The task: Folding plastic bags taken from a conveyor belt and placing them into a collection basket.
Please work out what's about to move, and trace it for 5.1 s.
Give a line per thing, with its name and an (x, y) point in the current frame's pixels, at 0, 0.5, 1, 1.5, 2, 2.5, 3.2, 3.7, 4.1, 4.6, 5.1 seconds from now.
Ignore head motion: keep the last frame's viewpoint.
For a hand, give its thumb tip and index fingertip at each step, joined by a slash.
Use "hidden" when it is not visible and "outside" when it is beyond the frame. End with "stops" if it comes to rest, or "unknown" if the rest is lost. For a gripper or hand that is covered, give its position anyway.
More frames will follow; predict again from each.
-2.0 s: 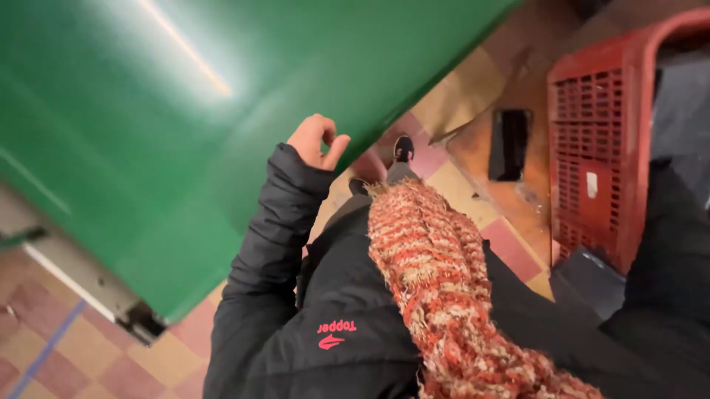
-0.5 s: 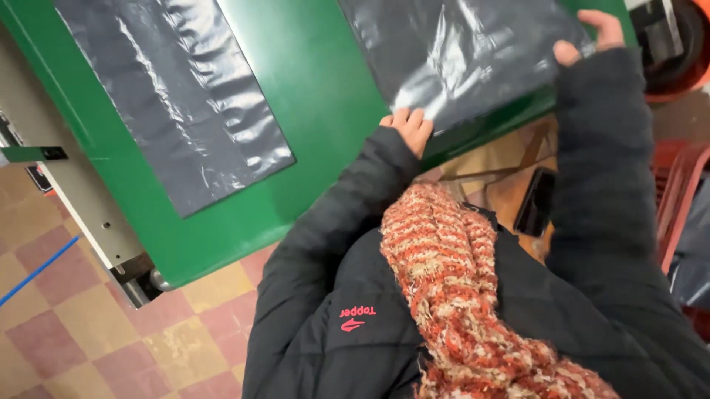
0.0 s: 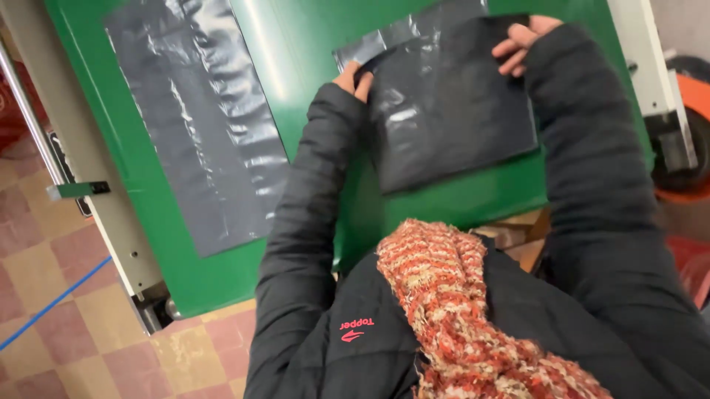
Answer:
dark gray plastic bag: (444, 105) (423, 79) (431, 121) (444, 137) (468, 140) (462, 134) stops
dark gray plastic bag: (200, 116) (200, 116) (200, 116) (200, 116) (200, 116) (244, 138) (278, 155) (297, 112) (298, 116) (298, 142) (288, 126)
left hand: (371, 78)/(366, 73) (380, 71)/(363, 57) (340, 136)/(357, 121) (413, 184)/(408, 181) (439, 134)/(421, 128) (298, 221)/(260, 190) (244, 259)/(244, 254) (188, 101)/(179, 95) (209, 108)/(195, 101) (191, 153)/(223, 137) (239, 187)/(225, 170)
right hand: (514, 37)/(510, 35) (449, 18)/(458, 1) (502, 129)/(496, 128) (441, 186)/(424, 169) (488, 149)/(482, 144) (324, 184)/(319, 163) (336, 232)/(329, 233) (288, 66)/(286, 40) (284, 59)/(286, 34) (307, 155)/(290, 154) (284, 155)/(280, 151)

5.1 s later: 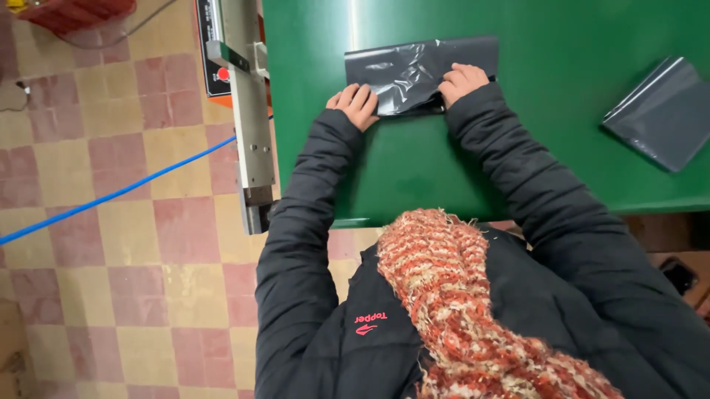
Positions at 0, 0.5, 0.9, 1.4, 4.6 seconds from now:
dark gray plastic bag: (419, 75) (426, 96) (439, 111) (566, 119) hidden
left hand: (375, 116)/(374, 92) (402, 143)/(394, 144) (410, 103)/(396, 100) (540, 100)/(528, 91) (581, 191)/(588, 156)
right hand: (441, 93)/(440, 88) (408, 156)/(399, 141) (456, 120)/(454, 120) (580, 131)/(616, 102) outside

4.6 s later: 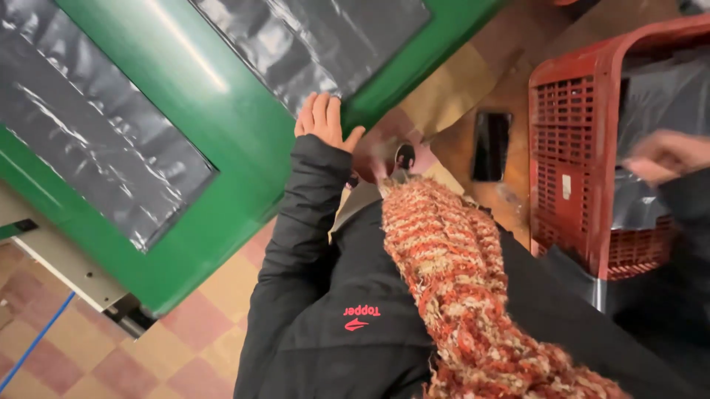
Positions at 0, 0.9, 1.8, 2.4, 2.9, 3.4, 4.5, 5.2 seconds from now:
dark gray plastic bag: (311, 39) (313, 3) outside outside (297, 12) (325, 30) (318, 6) (318, 6)
dark gray plastic bag: (83, 116) (83, 116) (83, 116) (83, 116) (83, 116) (83, 116) (157, 138) (192, 93)
left hand: (359, 128)/(336, 101) (336, 110)/(329, 101) outside (206, 57)/(259, 34) (291, 90)/(286, 86) (305, 45)/(298, 54) (209, 229)/(198, 224) (87, 106)/(82, 108)
right hand: (628, 163)/(637, 164) outside outside outside (317, 86)/(290, 62) (361, 31)/(348, 28) (265, 161)/(255, 160) (143, 10)/outside

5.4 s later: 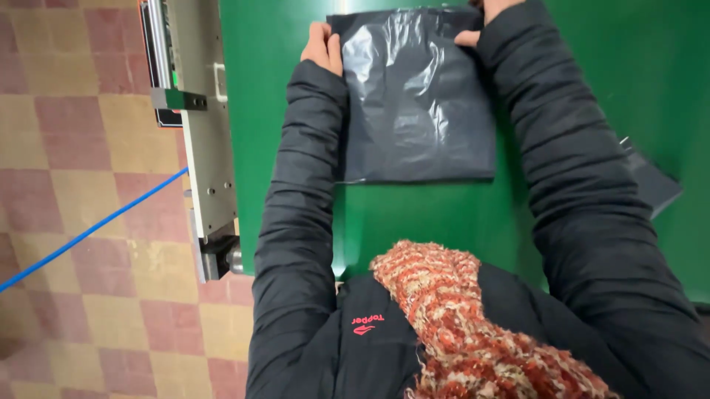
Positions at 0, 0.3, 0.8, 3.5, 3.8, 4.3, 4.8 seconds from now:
dark gray plastic bag: (415, 98) (411, 106) (410, 128) hidden (682, 358) (660, 319) hidden
left hand: (335, 36)/(328, 35) (369, 77)/(369, 70) (346, 141)/(336, 111) (593, 285)/(614, 280) (564, 274)/(577, 266) (574, 295)/(593, 295) (542, 290)/(550, 289)
right hand: (459, 36)/(478, 2) (453, 45)/(460, 32) (461, 166)/(456, 159) unknown

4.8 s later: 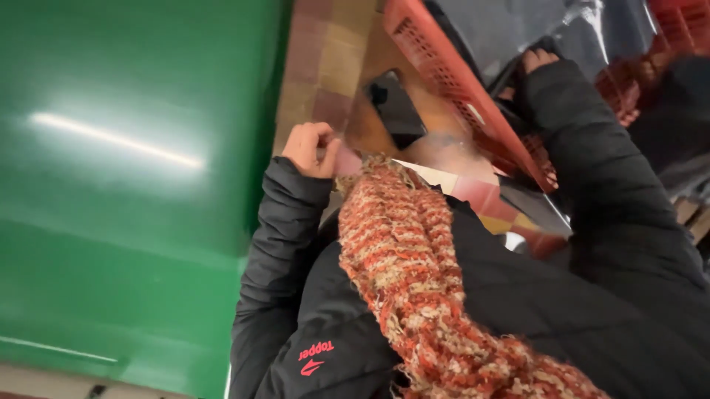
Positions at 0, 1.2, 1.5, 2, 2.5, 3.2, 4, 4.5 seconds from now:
dark gray plastic bag: hidden (281, 3) (275, 27) outside outside outside (287, 7) outside
dark gray plastic bag: hidden (63, 160) (63, 160) (63, 160) (63, 160) (63, 160) (63, 160) (128, 160)
left hand: (334, 139)/(328, 133) (349, 128)/(306, 89) (304, 158)/(300, 144) outside outside (252, 100)/(229, 73) (256, 44)/(241, 57) (214, 215)/(170, 200)
right hand: (511, 93)/(528, 68) outside outside outside outside (305, 24)/(298, 14) (361, 6)/outside (215, 157)/(201, 141)

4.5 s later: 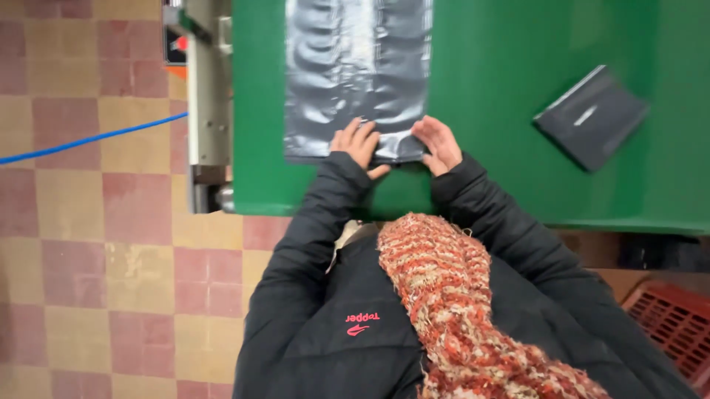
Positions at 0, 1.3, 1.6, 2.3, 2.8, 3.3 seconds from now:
dark gray plastic bag: (357, 75) (395, 68) (400, 71) (383, 93) (409, 93) (417, 111)
left hand: (382, 169)/(372, 131) outside outside (317, 89)/(308, 62) (364, 141)/(369, 140) (398, 96)/(385, 81)
right hand: (434, 140)/(426, 120) outside (430, 8)/outside (422, 114)/(415, 106) (372, 151)/(362, 134) (423, 135)/(421, 123)

